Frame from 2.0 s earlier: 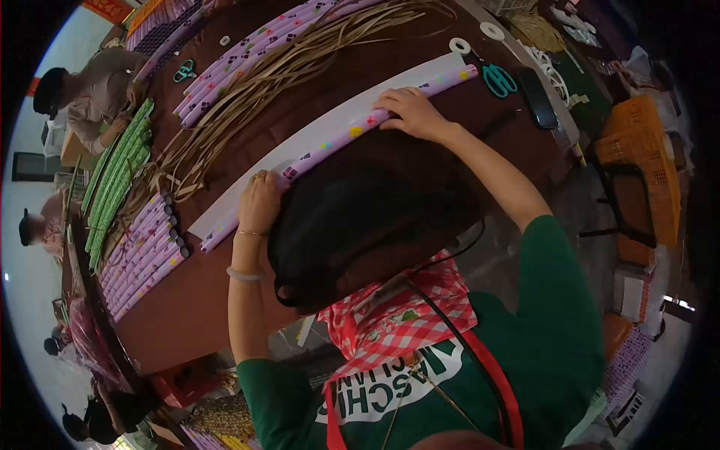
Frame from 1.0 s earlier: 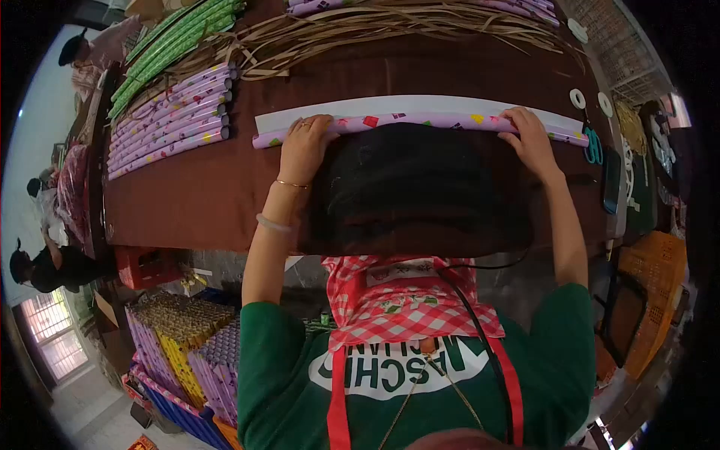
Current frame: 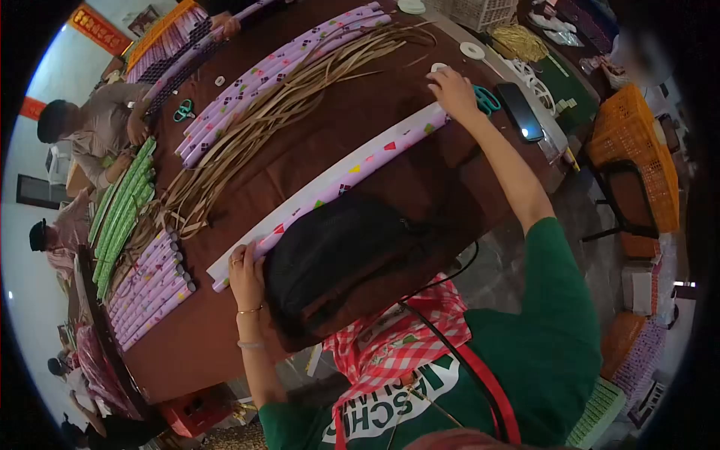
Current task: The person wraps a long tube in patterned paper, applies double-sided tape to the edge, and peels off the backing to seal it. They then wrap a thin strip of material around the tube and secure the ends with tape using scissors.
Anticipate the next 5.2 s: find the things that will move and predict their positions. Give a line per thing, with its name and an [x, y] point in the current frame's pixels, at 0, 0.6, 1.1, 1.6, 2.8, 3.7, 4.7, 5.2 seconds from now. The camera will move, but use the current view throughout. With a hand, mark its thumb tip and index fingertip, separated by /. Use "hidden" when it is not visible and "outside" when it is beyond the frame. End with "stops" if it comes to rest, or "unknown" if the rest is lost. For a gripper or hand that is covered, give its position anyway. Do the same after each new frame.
tube wrapped in purple patterned paper: [341, 180] [307, 204] [296, 211] [296, 211] [296, 211] [295, 230] stops
white double-sided tape roll: [439, 70] [344, 176] [294, 282] [296, 261] [286, 238] [266, 224] stops
left hand: [258, 258]/[252, 242] [261, 267]/[243, 255] [283, 307]/[281, 283] [263, 290]/[249, 275] [208, 296]/[206, 293] [211, 273]/[210, 273] stops
right hand: [430, 88]/[429, 79] [358, 184]/[341, 185] [294, 300]/[287, 284] [316, 270]/[296, 265] [271, 249]/[292, 246] [256, 231]/[268, 228] stops

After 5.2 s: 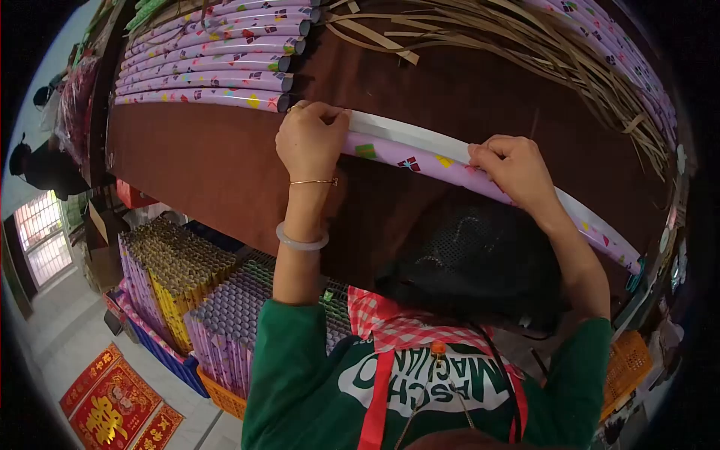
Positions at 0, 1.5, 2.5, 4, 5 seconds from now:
tube wrapped in purple patterned paper: [484, 181] [506, 201] [506, 201] [520, 177] [512, 190]
white double-sided tape roll: [478, 152] [567, 205] [562, 199] [550, 188] [552, 191]
left hand: [343, 113]/[335, 116] [343, 112]/[332, 113] [342, 113]/[333, 111] [532, 175]/[532, 166] [531, 179]/[536, 168]
right hand: [472, 149]/[480, 161] [558, 194]/[565, 204] [556, 192]/[564, 202] [554, 188]/[559, 185] [552, 190]/[559, 191]

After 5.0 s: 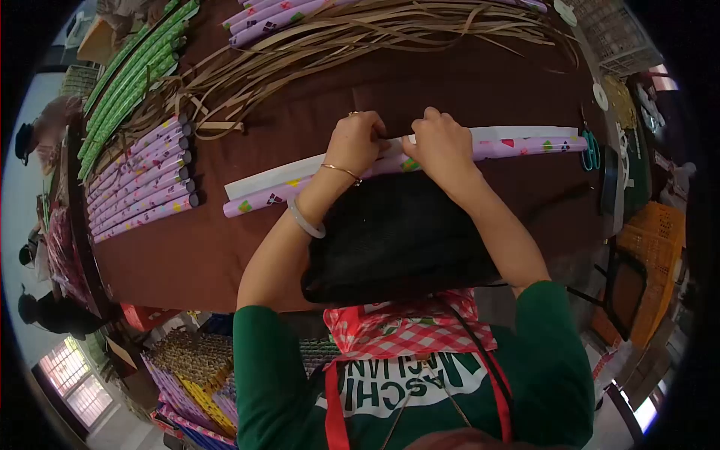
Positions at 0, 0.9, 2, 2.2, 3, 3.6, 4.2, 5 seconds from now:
tube wrapped in purple patterned paper: [403, 163] [416, 164] [432, 161] [432, 161] [427, 165] [453, 163] [461, 160] [459, 161]
white double-sided tape roll: [412, 141] [549, 135] [542, 132] [541, 133] [529, 137] [528, 136] [574, 141] [582, 140]
left hand: [383, 145]/[380, 134] [380, 148]/[376, 138] [379, 147]/[373, 138] [379, 148]/[373, 139] [374, 149]/[414, 140] [483, 145]/[501, 144] [487, 141]/[505, 142] [494, 141]/[503, 140]
right hand: [409, 140]/[421, 136] [535, 133]/[548, 137] [528, 130]/[542, 132] [527, 130]/[542, 132] [517, 135]/[531, 133] [517, 138]/[530, 131] [561, 134]/[569, 143] [572, 140]/[581, 142]

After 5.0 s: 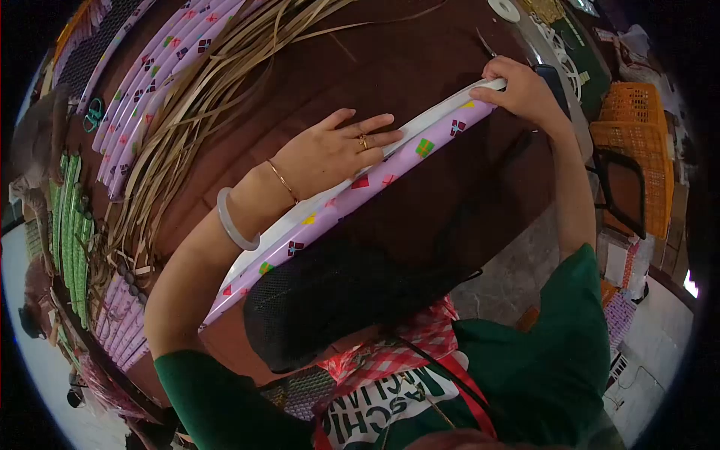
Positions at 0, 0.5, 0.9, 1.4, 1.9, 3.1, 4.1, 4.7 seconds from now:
tube wrapped in purple patterned paper: [332, 213] [330, 212] [333, 215] [331, 222] [330, 225] [330, 225] [325, 217] [282, 251]
left hand: [361, 166]/[373, 156] [367, 165]/[380, 157] [372, 169]/[383, 164] [358, 181]/[368, 172] [348, 188]/[357, 180] [349, 190]/[357, 182] [378, 154]/[401, 148] [491, 105]/[471, 82]
right hand: [477, 93]/[494, 85] [478, 93]/[492, 85] [482, 90]/[494, 81] [479, 101]/[495, 93] [477, 108]/[492, 95] [472, 106]/[489, 94] [467, 103]/[493, 95] [488, 68]/[484, 68]

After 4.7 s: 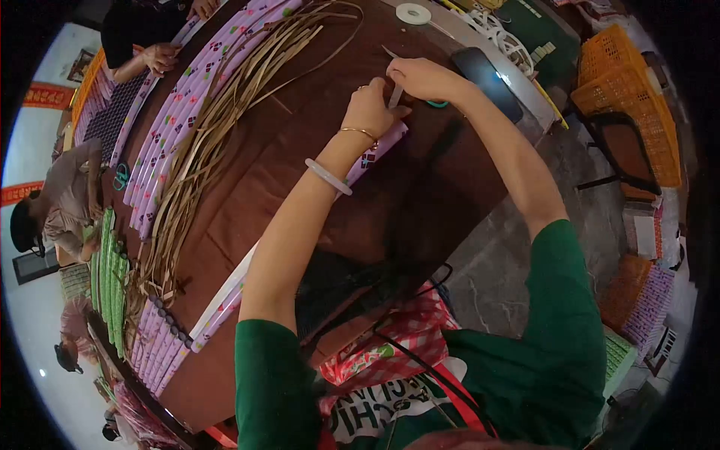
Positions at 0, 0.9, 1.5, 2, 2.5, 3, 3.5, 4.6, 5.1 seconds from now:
tube wrapped in purple patterned paper: [257, 261] [266, 266] [262, 262] [266, 250] [264, 247] stops
teal-handled scissors: [428, 97] [455, 126] [443, 120] [440, 116] [440, 118] [433, 115] stops
left hand: [407, 106]/[385, 94] [388, 108]/[378, 106] [390, 108]/[378, 107] [391, 106]/[379, 108] [390, 108]/[381, 107] [390, 109]/[381, 109] [392, 105]/[381, 105] [383, 104]/[376, 102] [386, 105]/[380, 104]
right hand: [393, 76]/[395, 77] [464, 140]/[474, 118] [455, 128]/[461, 110] [451, 124]/[460, 112] [450, 129]/[459, 112] [444, 128]/[452, 105] [446, 123]/[449, 106] [438, 129]/[445, 103] [438, 126]/[444, 101]

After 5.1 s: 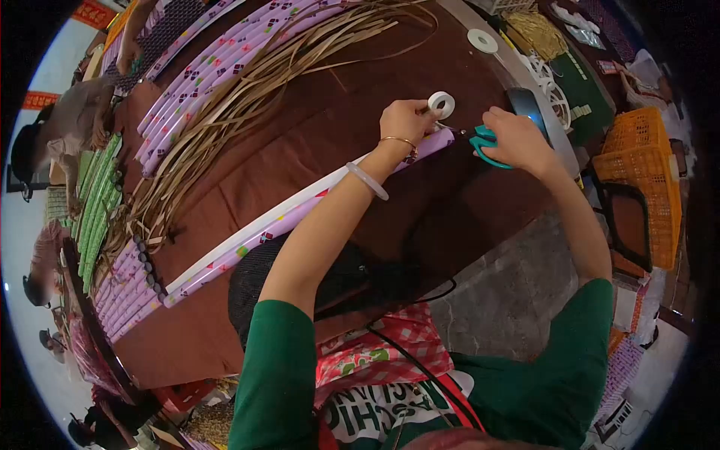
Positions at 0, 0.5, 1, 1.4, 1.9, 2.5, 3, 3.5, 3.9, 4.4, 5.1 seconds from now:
tube wrapped in purple patterned paper: [298, 210] [289, 217] [289, 217] [286, 228] [224, 266] [209, 287] [175, 328] [161, 325] [157, 322] [151, 329] [146, 337]
white double-sided tape roll: [441, 105] [444, 85] [447, 94] stops
teal-handled scissors: [475, 136] [487, 112] [480, 95] [489, 100] stops
left hand: [440, 115]/[433, 112] [440, 94]/[433, 91] [406, 121]/[408, 107] [231, 263]/[227, 251] [210, 287]/[194, 265] [219, 280]/[207, 269] [219, 282]/[205, 271] [215, 286]/[208, 270] [214, 285]/[207, 271] [165, 296]/[165, 295] [171, 291]/[173, 287]
right hand: [482, 149]/[493, 128] [491, 128]/[501, 108] [481, 118]/[479, 111] [441, 128]/[447, 116] [407, 165]/[397, 141] [396, 166]/[382, 148] [282, 196]/[274, 184] [183, 279]/[187, 279] [152, 294]/[153, 293] [217, 282]/[206, 270] [186, 289]/[179, 284]

